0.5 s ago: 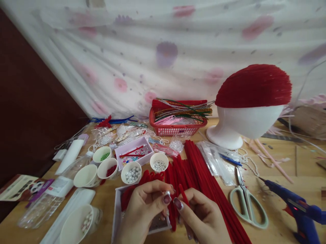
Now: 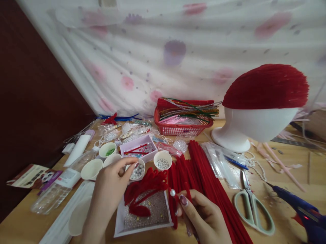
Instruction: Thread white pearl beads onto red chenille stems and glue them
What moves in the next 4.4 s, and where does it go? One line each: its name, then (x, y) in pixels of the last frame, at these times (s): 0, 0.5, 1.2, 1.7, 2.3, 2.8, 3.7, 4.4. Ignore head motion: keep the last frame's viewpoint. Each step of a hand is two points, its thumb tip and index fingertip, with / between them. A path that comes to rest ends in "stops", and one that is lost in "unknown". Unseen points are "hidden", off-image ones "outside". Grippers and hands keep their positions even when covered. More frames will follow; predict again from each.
short red chenille stem: (187, 192) (180, 193) (176, 208) outside outside outside outside (175, 232)
white pearl bead: (173, 192) (173, 192) (169, 216) outside outside outside outside (165, 226)
white pearl bead: hidden hidden (158, 189) (167, 219) (165, 211) (164, 209) (165, 210) (168, 206)
left hand: (138, 166)/(140, 164) (133, 171)/(138, 171) (162, 189)/(157, 186) (175, 229)/(166, 213) (175, 219)/(167, 203) (169, 210)/(167, 202) (168, 209)/(171, 206) (168, 202)/(176, 197)
right hand: (181, 196)/(176, 206) (184, 195)/(177, 196) (181, 211)/(175, 211) (182, 233)/(178, 235) (179, 231)/(176, 235) (177, 223)/(176, 226) (173, 220)/(172, 222) (173, 213)/(167, 210)

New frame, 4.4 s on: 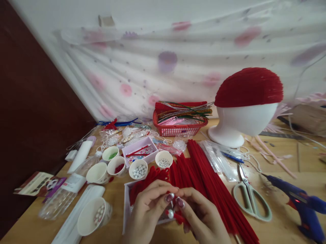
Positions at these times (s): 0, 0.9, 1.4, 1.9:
short red chenille stem: (179, 218) (186, 195) (196, 190) (201, 192)
white pearl bead: (170, 213) (183, 188) (194, 182) (198, 185)
white pearl bead: (172, 196) (176, 193) (187, 188) (191, 191)
left hand: (171, 192)/(178, 188) (176, 192)/(175, 181) (167, 162)/(171, 165) (176, 160)/(172, 157)
right hand: (176, 200)/(171, 201) (181, 196)/(178, 207) (192, 191)/(187, 198) (198, 195)/(193, 203)

